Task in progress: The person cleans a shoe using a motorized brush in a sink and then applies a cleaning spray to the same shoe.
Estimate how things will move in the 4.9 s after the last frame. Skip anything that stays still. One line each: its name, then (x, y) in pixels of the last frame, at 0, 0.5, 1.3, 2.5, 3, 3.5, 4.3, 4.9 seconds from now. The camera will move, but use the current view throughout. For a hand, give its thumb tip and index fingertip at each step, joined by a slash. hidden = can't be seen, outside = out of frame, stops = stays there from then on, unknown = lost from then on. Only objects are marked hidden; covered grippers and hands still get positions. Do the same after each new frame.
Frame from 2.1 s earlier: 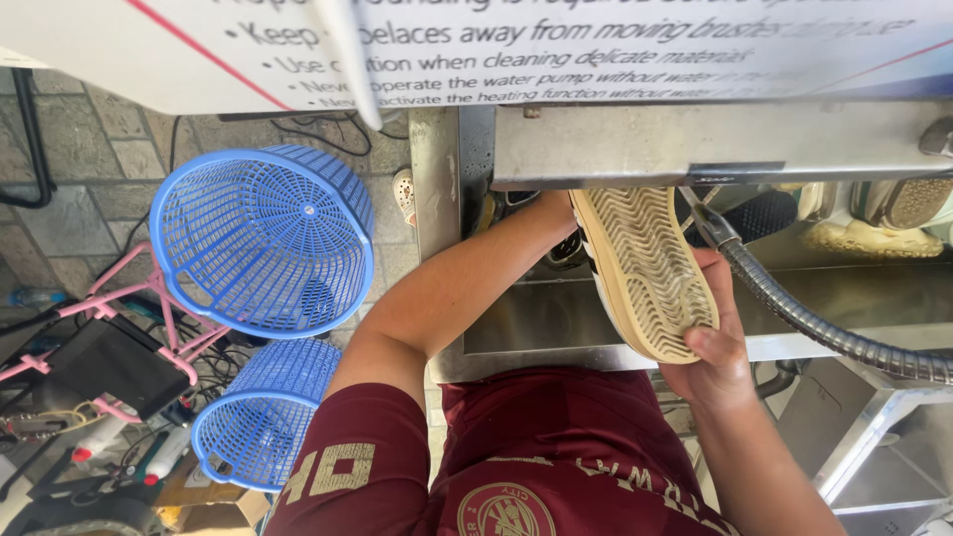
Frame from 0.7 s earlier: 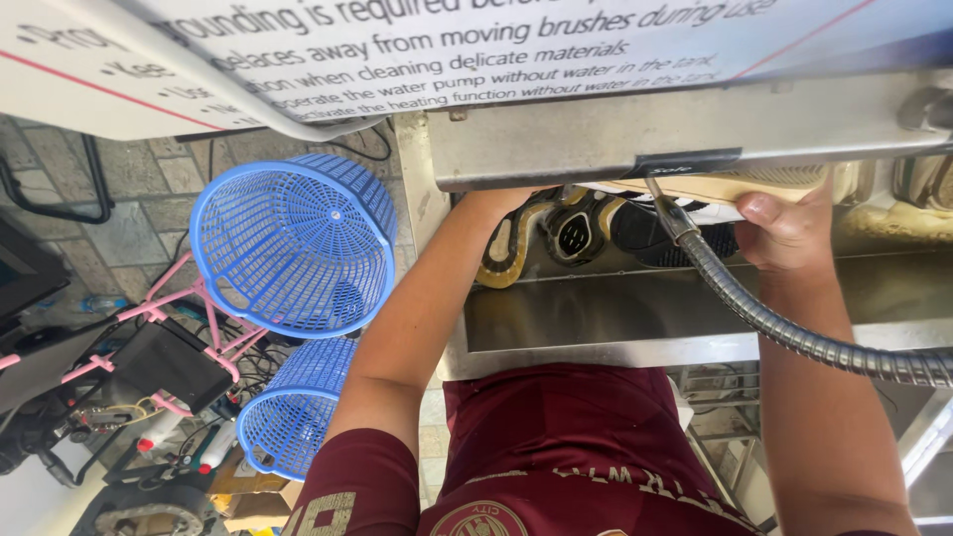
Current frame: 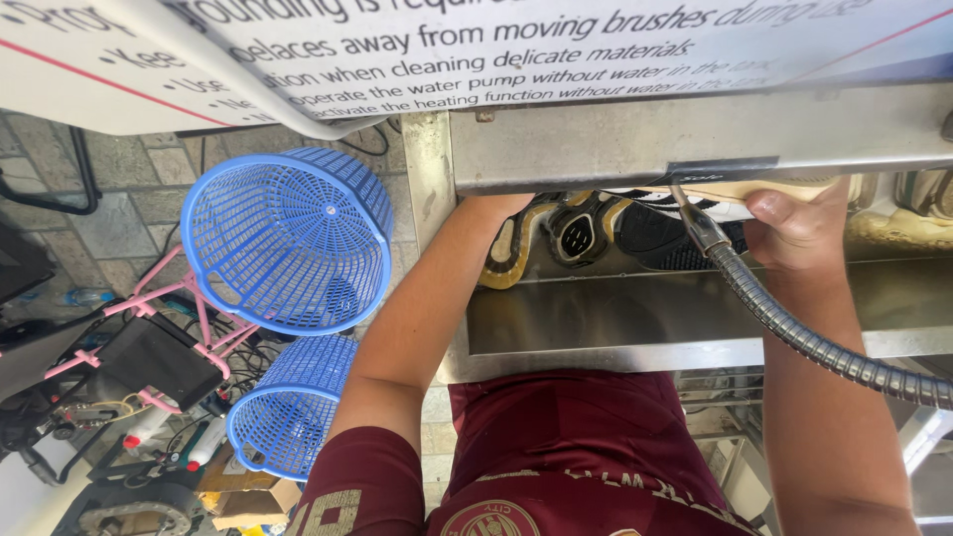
white sneaker with black stripes and tan sole: (685, 195) (695, 197) (710, 221) (537, 259) (491, 180) (485, 175) stops
left hand: (539, 127)/(553, 100) (560, 134)/(569, 106) (586, 244)/(588, 198) (405, 223)/(451, 214) (362, 117)/(395, 106) (330, 76)/(363, 55) (329, 77)/(369, 68) (329, 85)/(362, 63)
right hand: (756, 194)/(774, 123) (764, 194)/(785, 120) (787, 281)/(838, 175) (639, 271)/(614, 200) (605, 145)/(582, 126) (638, 111)/(611, 89) (650, 105)/(619, 78) (655, 107)/(623, 72)

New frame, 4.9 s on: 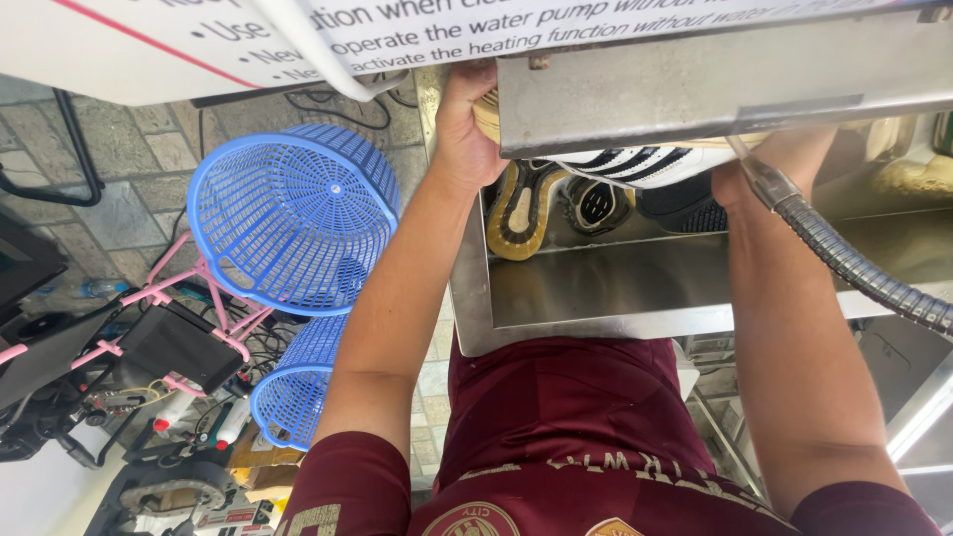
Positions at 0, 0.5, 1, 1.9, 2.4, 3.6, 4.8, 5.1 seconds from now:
white sneaker with black stripes and tan sole: (633, 161) (672, 191) (615, 168) (483, 105) (516, 116) (523, 114) (668, 325) (690, 370)
left hand: (489, 72)/(523, 46) (527, 178)/(563, 132) (501, 131)/(534, 158) (485, 106)/(515, 83) (502, 105)/(523, 78) (505, 98)/(532, 68) (551, 366)/(538, 309) (582, 393)/(538, 332)
right hand: (839, 74)/(785, 36) (805, 156)/(788, 178) (785, 78)/(728, 51) (740, 25)/(698, 14) (752, 9)/outside (756, 4)/outside (845, 299)/(800, 232) (876, 395)/(860, 308)

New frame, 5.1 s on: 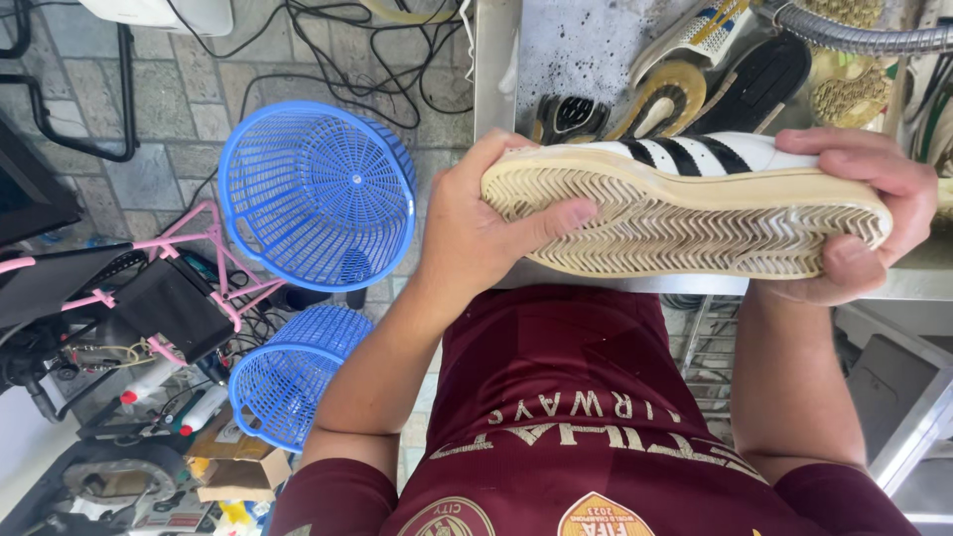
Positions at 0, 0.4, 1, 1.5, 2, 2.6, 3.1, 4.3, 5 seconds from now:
white sneaker with black stripes and tan sole: (682, 208) (665, 201) (628, 106) (633, 95) (631, 84) (622, 83) (619, 84) (686, 235) (633, 204)
left hand: (582, 212)/(548, 166) (540, 165)/(545, 127) (527, 45)/(554, 53) (514, 7)/(544, 11) outside outside outside (552, 180)/(559, 133) (647, 227)/(623, 116)
right hand: (849, 231)/(834, 161) (832, 219)/(803, 162) (742, 108)/(710, 85) (762, 69)/(724, 44) (745, 57)/(715, 39) (741, 59)/(713, 40) (743, 42)/(720, 35) (837, 294)/(817, 209) (727, 271)/(707, 129)

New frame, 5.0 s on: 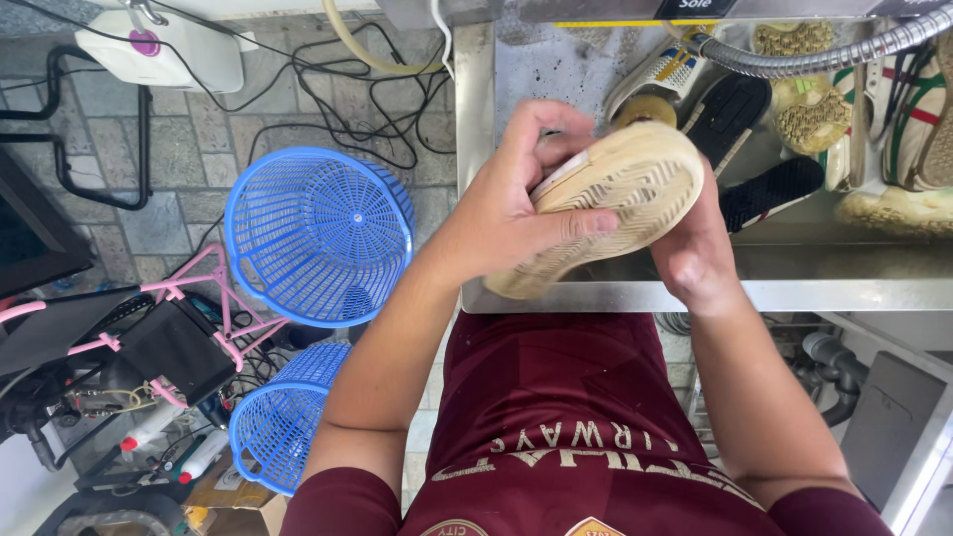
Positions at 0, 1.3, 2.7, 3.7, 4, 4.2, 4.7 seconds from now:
white sneaker with black stripes and tan sole: (599, 208) (534, 130) (528, 127) (525, 114) (524, 106) (518, 109) (535, 117)
left hand: (609, 227)/(583, 131) (484, 161)/(465, 113) (490, 159)/(460, 105) (489, 135)/(458, 87) (491, 128)/(459, 75) (486, 128)/(457, 75) (503, 137)/(475, 87)
right hand: (685, 264)/(662, 142) (666, 83)/(608, 65) (645, 63)/(586, 44) (642, 62)/(579, 45) (635, 54)/(570, 45) (624, 47)/(560, 43) (665, 45)/(587, 35)

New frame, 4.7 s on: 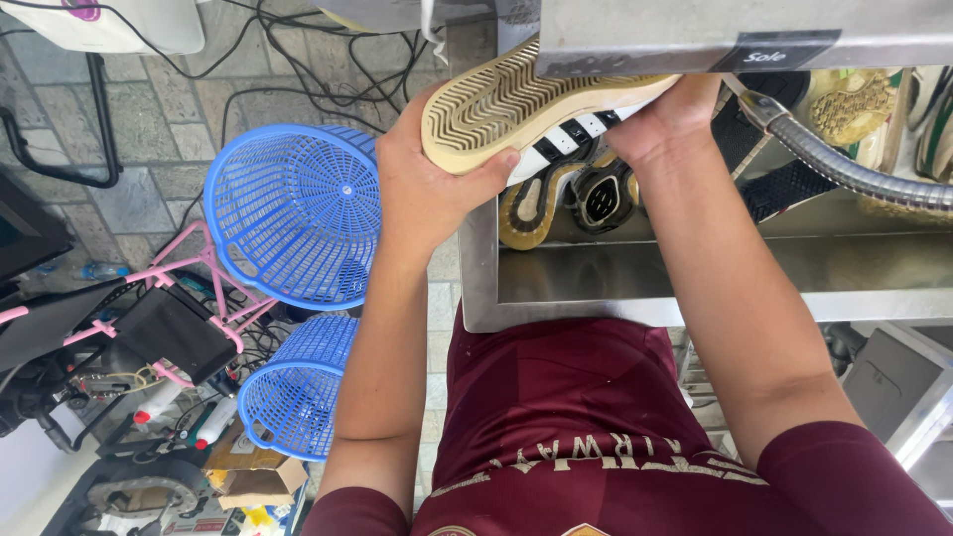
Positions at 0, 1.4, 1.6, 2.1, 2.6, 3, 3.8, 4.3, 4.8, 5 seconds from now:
white sneaker with black stripes and tan sole: (548, 110) (695, 217) (741, 217) (773, 183) (632, 87) (571, 93) (554, 77) (566, 79) (580, 82) (593, 82)
left hand: (509, 150)/(472, 83) (564, 274)/(566, 158) (618, 281)/(629, 164) (693, 262)/(672, 138) (582, 131)/(547, 58) (526, 75)/(502, 14) (495, 51)/outside (496, 47)/outside (506, 43)/(494, 1) (524, 48)/outside
right hand: (720, 5)/outside outside/(848, 143) (929, 233)/(883, 123) outside/(845, 101) (782, 59)/(682, 39) (742, 23)/(641, 14) outside (766, 14)/outside (785, 14)/outside (794, 26)/outside

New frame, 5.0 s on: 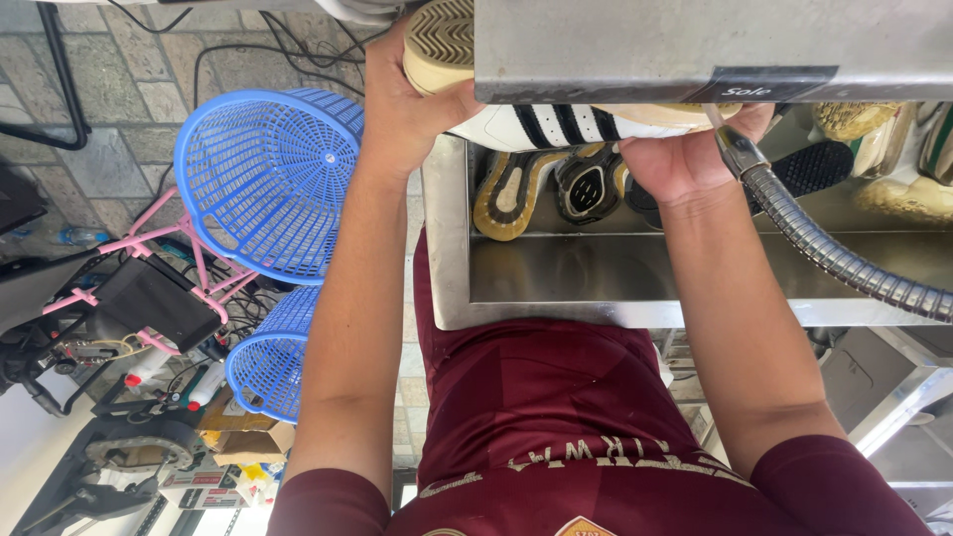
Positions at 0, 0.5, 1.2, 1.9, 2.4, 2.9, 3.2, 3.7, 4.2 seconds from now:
white sneaker with black stripes and tan sole: (563, 121) (575, 120) (582, 152) (606, 222) (583, 127) (582, 113) (591, 109) (595, 114) (576, 112)
left hand: (491, 90)/(476, 31) (498, 95)/(482, 33) (487, 198)/(468, 86) (509, 246)/(517, 135) (499, 116)/(485, 30) (494, 75)/(481, 16) (503, 69)/(492, 12) (504, 91)/(491, 25) (482, 93)/(467, 7)
right hand: (765, 74)/(670, 31) (757, 63)/(696, 46) (770, 153)/(682, 111) (729, 247)/(645, 168) (742, 117)/(686, 76) (752, 82)/(666, 38) (771, 71)/(685, 39) (765, 81)/(690, 44) (738, 84)/(697, 37)

